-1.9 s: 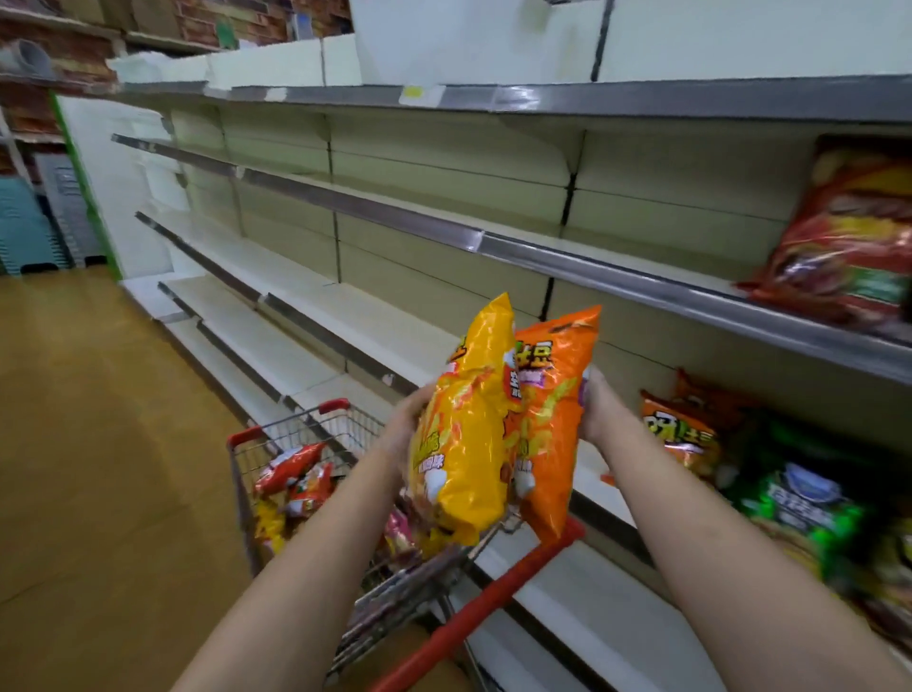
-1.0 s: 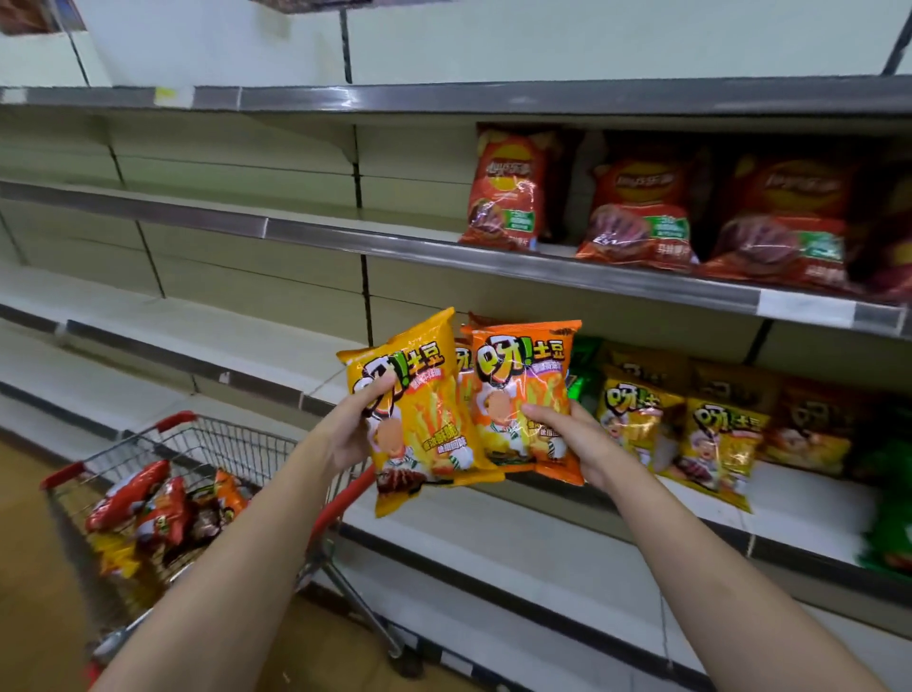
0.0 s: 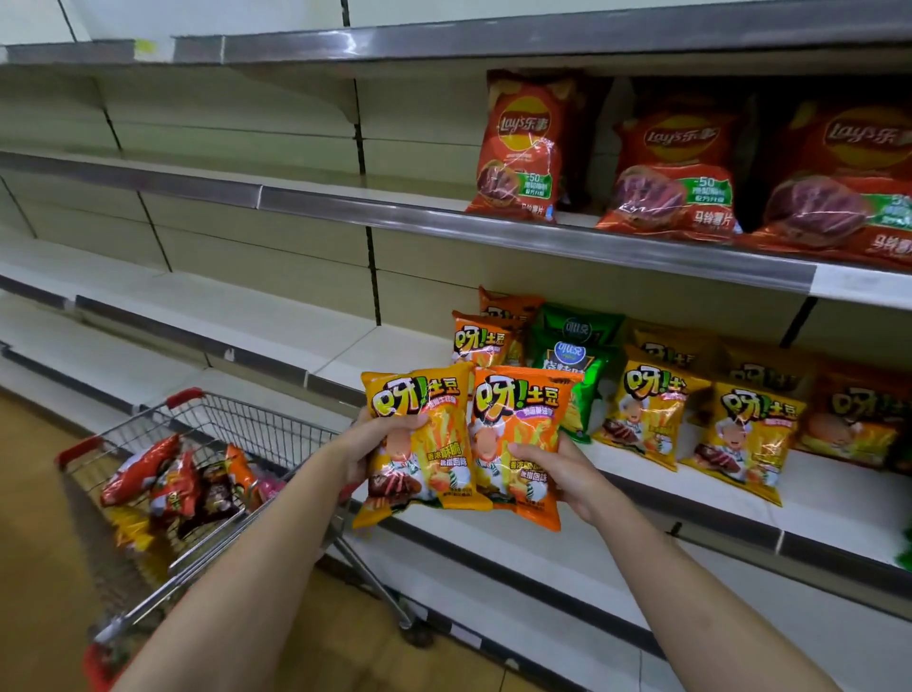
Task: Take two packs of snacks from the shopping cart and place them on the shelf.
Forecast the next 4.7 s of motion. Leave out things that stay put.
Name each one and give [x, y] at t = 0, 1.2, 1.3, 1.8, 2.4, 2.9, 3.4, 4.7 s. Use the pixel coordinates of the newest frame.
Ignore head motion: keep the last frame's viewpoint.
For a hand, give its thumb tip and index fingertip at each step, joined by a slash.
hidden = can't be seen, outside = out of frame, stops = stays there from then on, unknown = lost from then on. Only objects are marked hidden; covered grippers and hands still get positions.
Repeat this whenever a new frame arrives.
yellow potato snack bag: [420, 439] [444, 324] [460, 322] [594, 392] [855, 503] [879, 479] [771, 430] [783, 457]
orange potato snack bag: [519, 442] [499, 367] [488, 382] stops
left hand: [434, 425]/[416, 414] [456, 330]/[448, 315] [470, 330]/[466, 314] [614, 380]/[588, 364] [802, 491]/[765, 479] [856, 483]/[809, 456] [745, 449]/[705, 425] [512, 409]/[512, 418]
right hand: [503, 447]/[519, 429] [495, 389]/[503, 386] [512, 382]/[517, 378] [605, 391]/[624, 391] [842, 507]/[858, 504] [865, 488]/[869, 490] [751, 455]/[760, 454] [568, 429]/[582, 428]

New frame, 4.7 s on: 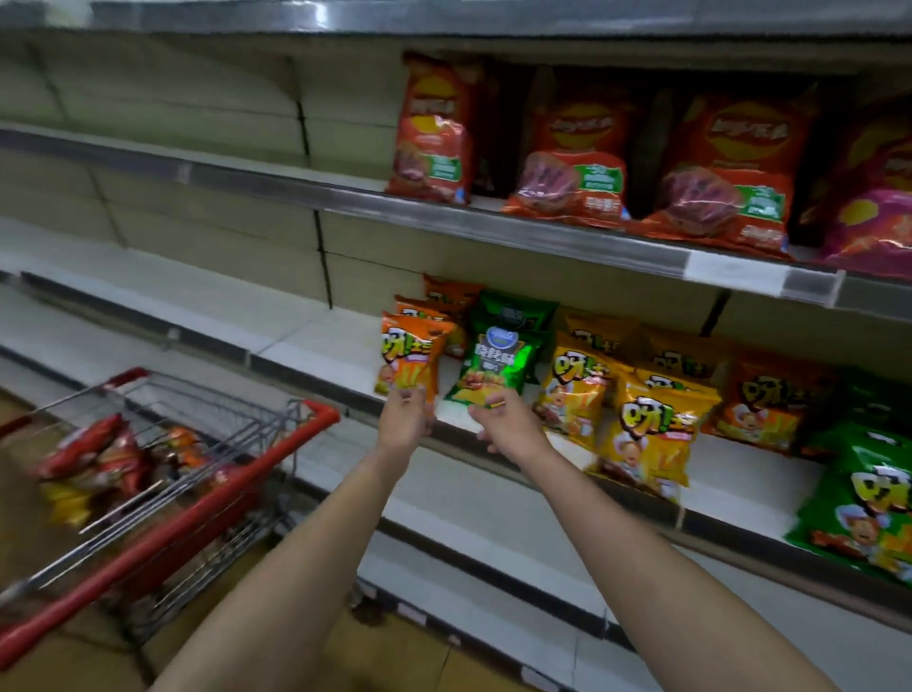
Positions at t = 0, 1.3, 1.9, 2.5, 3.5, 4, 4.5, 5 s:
red potato snack bag: [125, 464] [125, 464] [125, 464] [121, 462] [94, 450] [49, 429] [28, 397] [51, 395]
orange potato snack bag: [185, 448] [185, 448] [185, 448] [184, 446] [166, 448] [133, 413] [112, 358] [103, 309]
left hand: [418, 386]/[420, 394] [39, 456]/[41, 456] [116, 473]/[115, 475] [137, 466]/[106, 486] [69, 451]/[66, 456] outside/[12, 408] [33, 336]/[41, 349] [56, 317]/[61, 342]
right hand: [467, 405]/[483, 404] [124, 401]/[138, 398] [167, 429]/[177, 430] [169, 458]/[195, 444] [167, 454]/[188, 436] [140, 414]/[143, 395] [81, 353]/[74, 343] [30, 286]/[53, 277]

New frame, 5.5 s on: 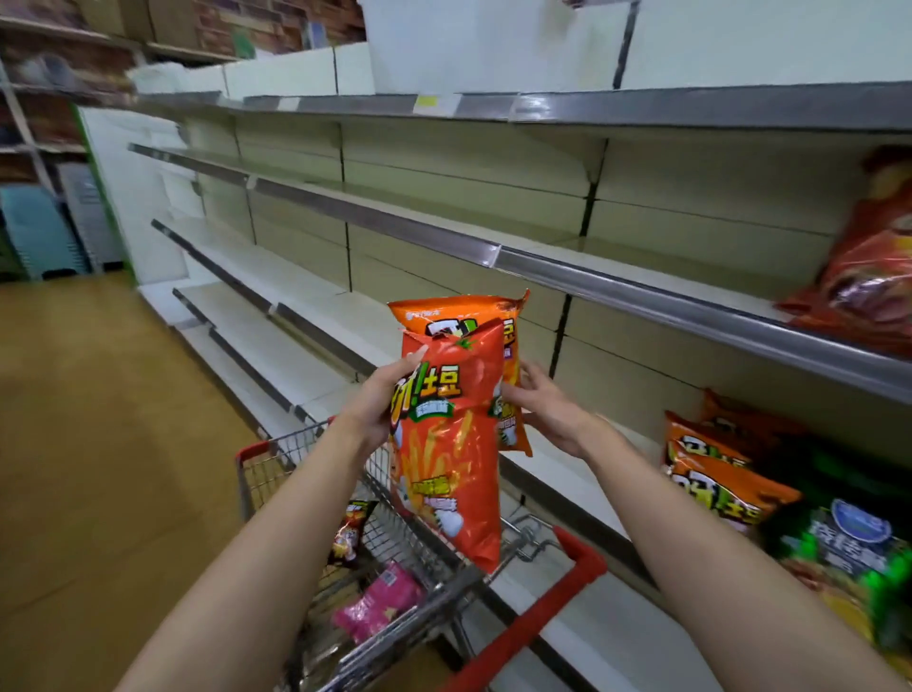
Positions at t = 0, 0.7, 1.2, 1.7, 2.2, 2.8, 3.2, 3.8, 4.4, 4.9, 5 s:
red potato snack bag: [449, 435] [661, 594] outside outside outside outside outside outside outside hidden hidden
orange potato snack bag: [484, 350] [779, 581] outside outside outside outside outside outside outside stops
left hand: [452, 362]/[457, 374] [609, 478]/[640, 527] outside/[763, 564] outside outside outside outside outside outside outside unknown
right hand: [480, 393]/[497, 363] [742, 581]/[746, 551] outside outside outside outside outside outside outside unknown

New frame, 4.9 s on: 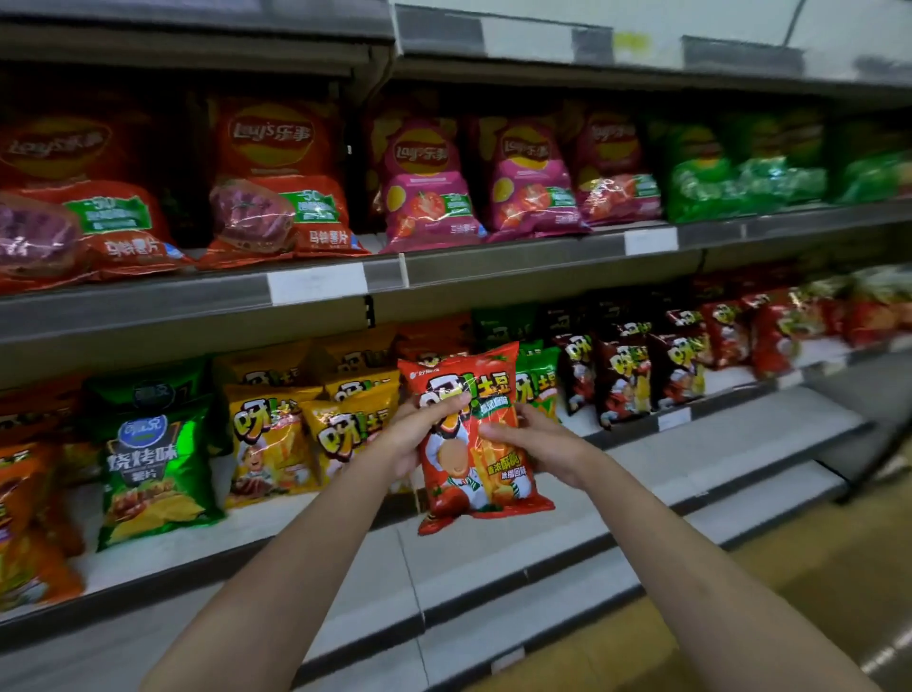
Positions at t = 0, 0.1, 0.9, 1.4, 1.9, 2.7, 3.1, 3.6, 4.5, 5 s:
red potato snack bag: [473, 438] [502, 443] [717, 369] [813, 365] outside [873, 304] [845, 314] [882, 308] hidden hidden
left hand: [473, 402]/[464, 396] [504, 403]/[491, 396] [724, 358]/[699, 359] [820, 360]/[794, 358] outside/[885, 336] [891, 297]/[833, 304] [831, 307]/[804, 312] [840, 313]/[854, 309] outside outside
right hand: [471, 429]/[484, 407] [500, 435]/[507, 411] [721, 361]/[737, 362] [822, 354]/[828, 361] outside [878, 310]/[871, 313] [849, 324]/[847, 316] [860, 309]/[858, 305] [885, 429]/[860, 422] outside

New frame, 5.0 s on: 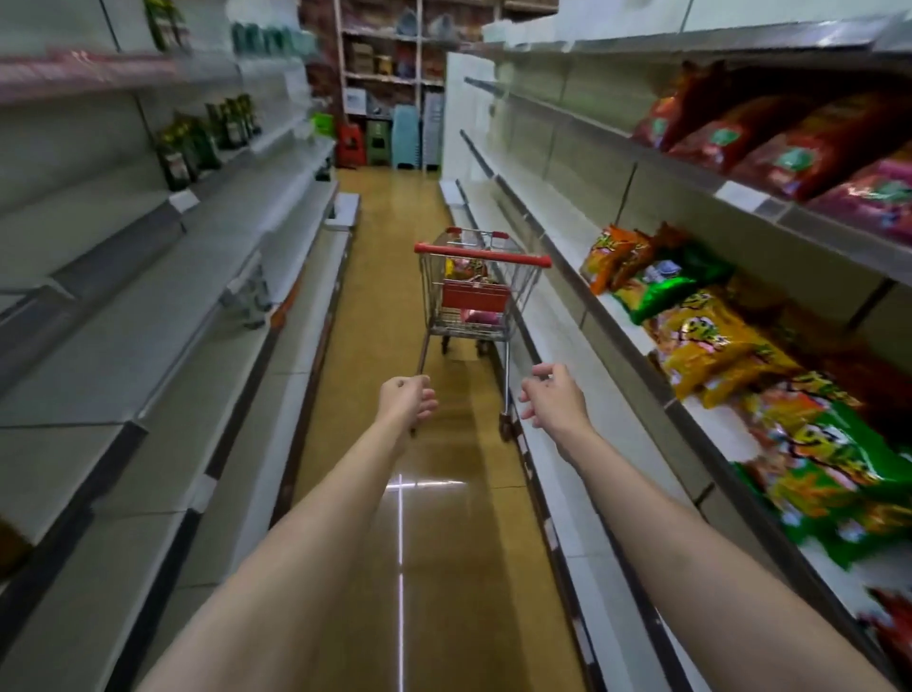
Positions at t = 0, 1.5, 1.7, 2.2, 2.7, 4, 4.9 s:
pink Lay's chip bag: [477, 315] [477, 315] [477, 315] [477, 315] [477, 315] [468, 286] [470, 284]
left hand: [423, 380]/[429, 383] [446, 198]/[449, 201] [446, 205]/[447, 212] [458, 212]/[459, 217] [475, 264]/[473, 263] [469, 260]/[467, 279] [474, 273]/[471, 277]
right hand: [528, 375]/[530, 368] [487, 197]/[486, 197] [480, 198]/[479, 199] [475, 217]/[474, 218] [481, 261]/[481, 257] [469, 276]/[468, 282] [485, 274]/[479, 283]

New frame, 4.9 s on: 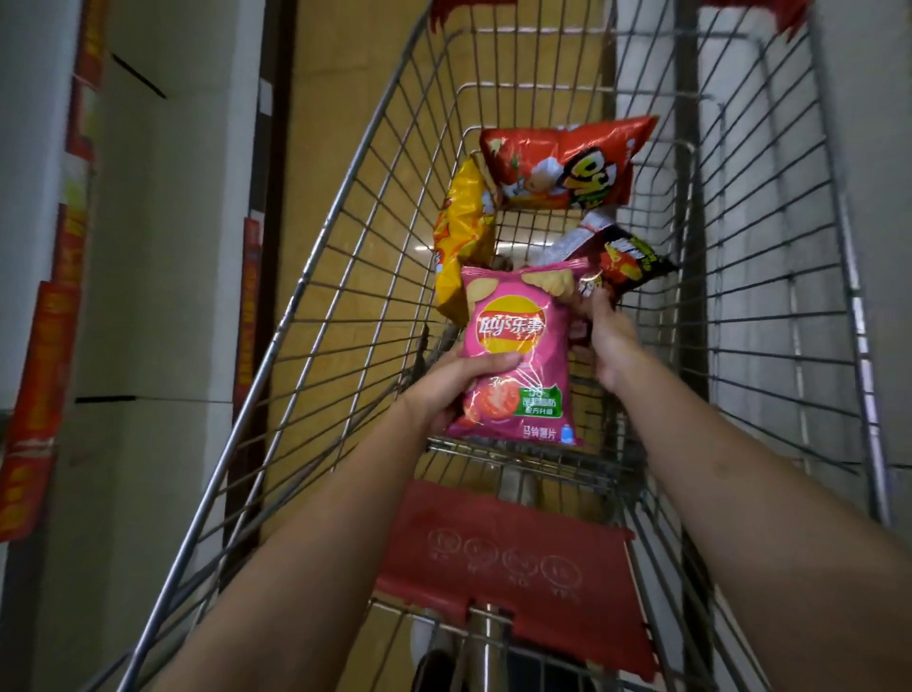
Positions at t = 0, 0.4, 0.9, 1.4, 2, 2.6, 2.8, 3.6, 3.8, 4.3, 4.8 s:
pink Lay's chip bag: [517, 352] [492, 307] [376, 418] hidden hidden hidden hidden hidden hidden hidden hidden
dark brown potato snack bag: [606, 271] [604, 284] [611, 340] [436, 511] hidden hidden hidden hidden hidden hidden hidden
left hand: [523, 371]/[517, 354] [488, 321]/[494, 319] [321, 522]/[438, 339] unknown
right hand: [594, 284]/[564, 309] [617, 334]/[566, 372] [543, 396]/[580, 356] unknown

